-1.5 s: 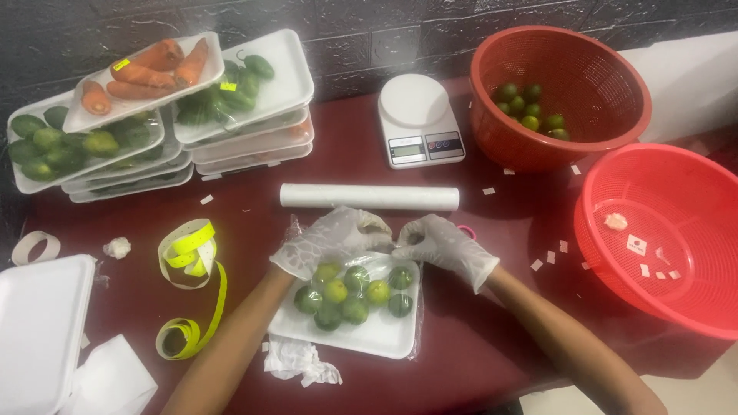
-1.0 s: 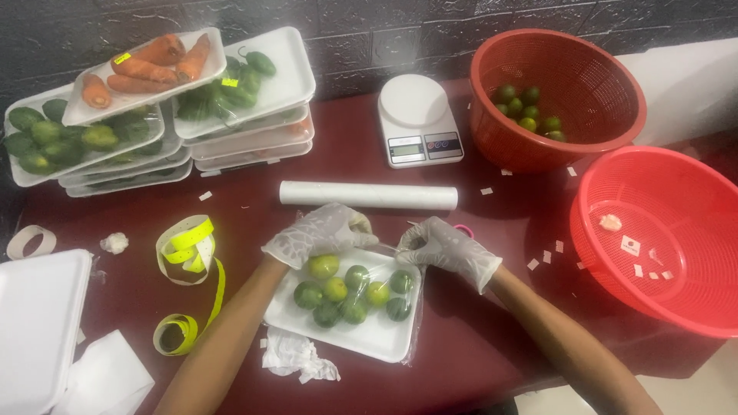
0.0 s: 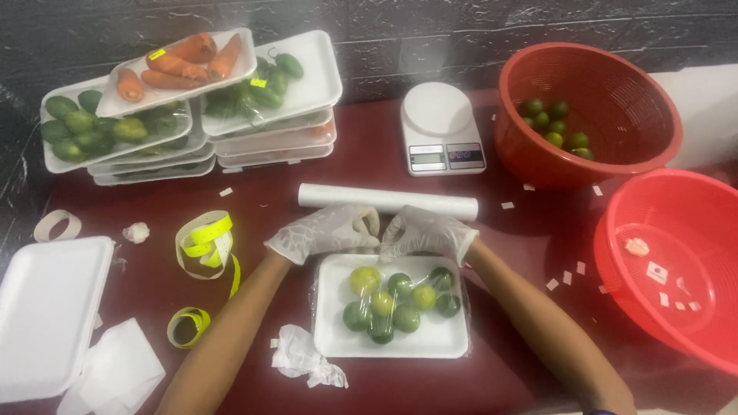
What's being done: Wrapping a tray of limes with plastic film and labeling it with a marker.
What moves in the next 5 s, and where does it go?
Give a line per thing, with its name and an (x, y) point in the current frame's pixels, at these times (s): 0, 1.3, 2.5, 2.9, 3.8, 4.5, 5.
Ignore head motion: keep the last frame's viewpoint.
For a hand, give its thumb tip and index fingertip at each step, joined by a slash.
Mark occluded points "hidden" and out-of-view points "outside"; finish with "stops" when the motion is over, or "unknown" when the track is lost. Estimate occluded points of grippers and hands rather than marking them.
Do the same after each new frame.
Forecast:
white foam tray of limes in plastic film: (391, 304) (393, 307) (358, 313) (357, 314) (347, 300) (363, 299) (380, 301)
left hand: (383, 246)/(379, 237) (358, 256)/(355, 248) (355, 265)/(357, 253) (381, 237)/(377, 234) (359, 221)/(357, 222) (363, 205)/(364, 187) (346, 237)/(341, 222)
right hand: (385, 265)/(387, 251) (380, 266)/(385, 251) (388, 246)/(393, 237) (384, 241)/(390, 235) (412, 273)/(405, 254) (366, 250)/(349, 226) (412, 266)/(382, 244)

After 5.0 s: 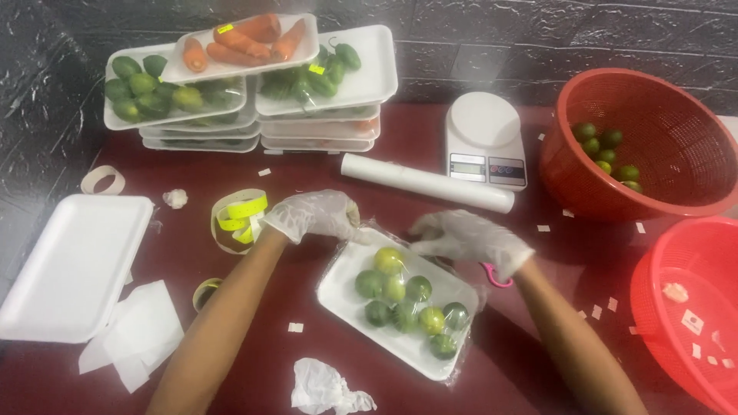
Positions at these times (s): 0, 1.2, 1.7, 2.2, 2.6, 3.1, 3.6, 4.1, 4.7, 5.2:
white foam tray of limes in plastic film: (398, 303) (420, 311) (423, 311) (426, 311) (427, 310) (429, 310) (429, 309) (423, 308) (381, 295) (373, 292)
left hand: (373, 234)/(369, 219) (393, 231)/(393, 199) (392, 244)/(384, 237) (397, 234)/(394, 229) (388, 239)/(382, 237) (369, 258)/(370, 245) (357, 265)/(357, 255) (396, 248)/(390, 224) (367, 221)/(364, 201) (396, 258)/(400, 247)
right hand: (439, 274)/(410, 247) (398, 231)/(399, 231) (395, 229)/(397, 223) (396, 230)/(398, 225) (401, 229)/(403, 227) (391, 231)/(396, 227) (393, 226)/(398, 225) (398, 227)/(397, 220) (428, 244)/(429, 243) (438, 270)/(428, 248)

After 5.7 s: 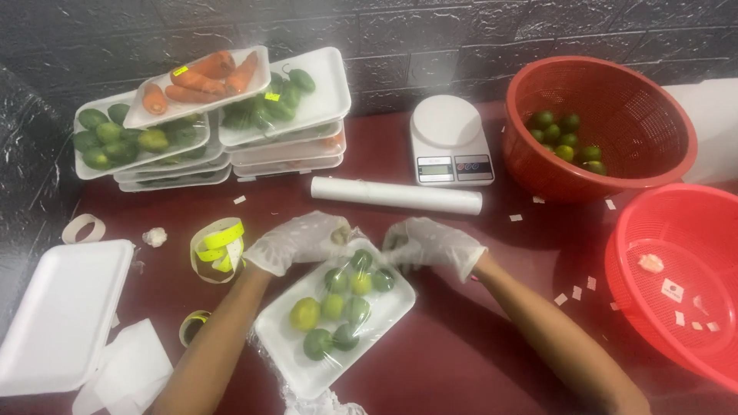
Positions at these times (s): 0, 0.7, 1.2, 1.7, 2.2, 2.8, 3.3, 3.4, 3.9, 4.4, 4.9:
white foam tray of limes in plastic film: (336, 315) (341, 315) (336, 306) (336, 304) (332, 301) (331, 287) (335, 281) (334, 281) (333, 280) (340, 284) (347, 284)
left hand: (349, 262)/(348, 244) (362, 255)/(359, 246) (364, 250)/(361, 245) (361, 249)/(359, 242) (363, 242)/(360, 229) (358, 229)/(355, 218) (362, 227)/(357, 219) (357, 221)/(353, 216) (355, 219)/(351, 214) (358, 223)/(354, 216) (351, 208)/(351, 209)
right hand: (376, 272)/(386, 259) (365, 233)/(366, 232) (365, 244)/(366, 240) (360, 246)/(363, 244) (352, 243)/(355, 252) (365, 228)/(374, 240) (360, 225)/(364, 231) (361, 222)/(360, 232) (367, 206)/(352, 224) (366, 221)/(363, 228) (382, 216)/(379, 227)

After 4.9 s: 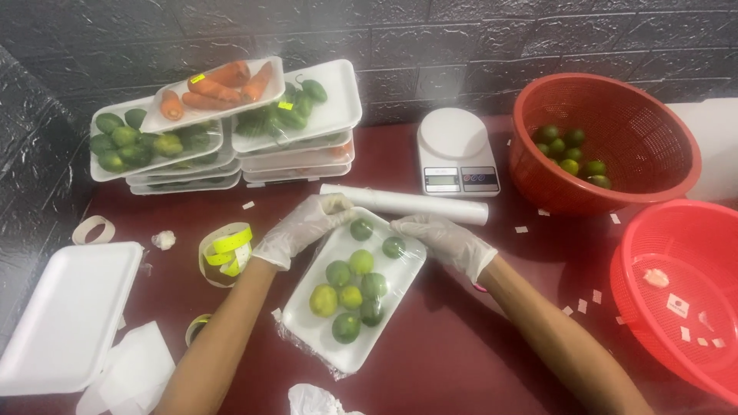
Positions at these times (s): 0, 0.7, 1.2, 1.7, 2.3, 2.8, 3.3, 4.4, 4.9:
white foam tray of limes in plastic film: (353, 290) (351, 276) (360, 267) (360, 270) (359, 267) (365, 276) (386, 288) (376, 299) (379, 297)
left hand: (360, 215)/(359, 216) (362, 201)/(364, 207) (351, 195)/(355, 199) (346, 187)/(356, 198) (347, 183)/(357, 195) (372, 193)/(373, 200) (387, 223)/(386, 214) (394, 232)/(378, 230) (381, 222)/(379, 235)
right hand: (390, 224)/(386, 234) (394, 210)/(384, 227) (404, 183)/(371, 212) (404, 195)/(387, 207) (410, 188)/(390, 206) (414, 214)/(408, 223) (397, 211)/(386, 231) (386, 207)/(384, 234) (397, 213)/(401, 233)

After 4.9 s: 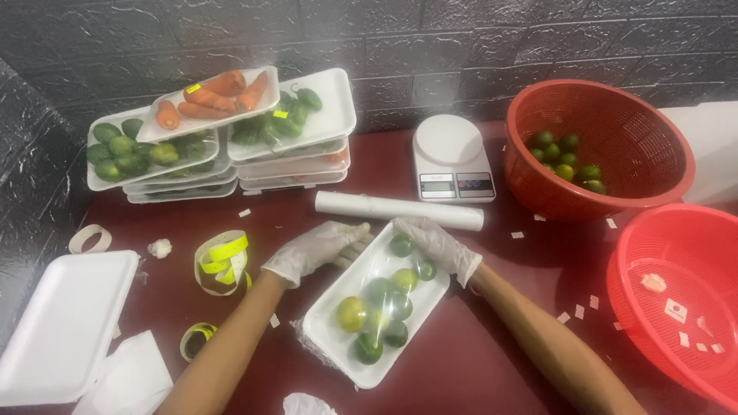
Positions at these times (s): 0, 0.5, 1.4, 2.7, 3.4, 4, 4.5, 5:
white foam tray of limes in plastic film: (376, 303) (374, 299) (370, 285) (403, 305) (366, 303) (371, 310) (366, 305) (344, 308)
left hand: (377, 228)/(376, 241) (373, 241)/(369, 240) (368, 248)/(366, 251) (408, 284)/(422, 245) (349, 237)/(343, 221) (346, 244)/(340, 224) stops
right hand: (394, 219)/(398, 239) (392, 220)/(395, 238) (392, 219)/(393, 232) (385, 224)/(358, 226) (395, 225)/(383, 225) (382, 221)/(384, 229) (385, 220)/(355, 221) (352, 266)/(347, 214)

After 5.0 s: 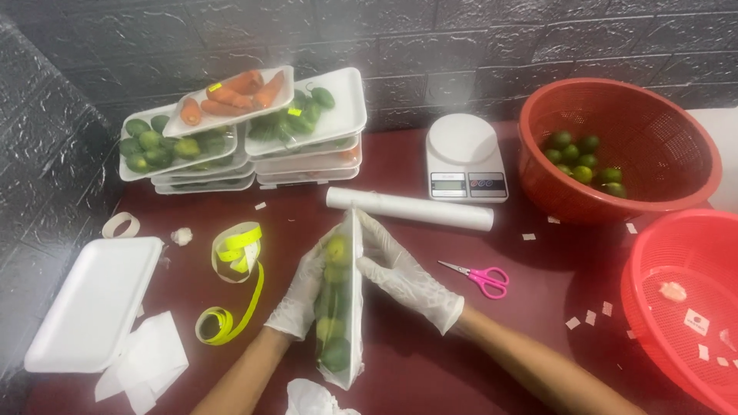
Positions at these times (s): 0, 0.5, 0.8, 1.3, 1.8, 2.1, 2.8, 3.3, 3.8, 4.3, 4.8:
white foam tray of limes in plastic film: (341, 300) (338, 289) (340, 284) (313, 248) (338, 316) (319, 320) (311, 319) (307, 321) (326, 307) (327, 287) (321, 299)
left hand: (342, 237)/(343, 223) (333, 234)/(333, 222) (322, 226)/(321, 217) (261, 217)/(259, 221) (345, 249)/(345, 219) (341, 291)/(329, 221) (315, 284)/(311, 210) (322, 288)/(320, 219) (325, 263)/(329, 230) (302, 240)/(311, 239) (306, 241)/(293, 269)
right hand: (347, 258)/(346, 209) (343, 282)/(350, 222) (352, 266)/(355, 245) (348, 272)/(355, 249) (373, 218)/(352, 231) (357, 258)/(358, 265) (351, 281)/(355, 281) (342, 282)/(343, 293) (357, 247)/(351, 256) (358, 252)/(358, 262) (352, 263)/(358, 292)

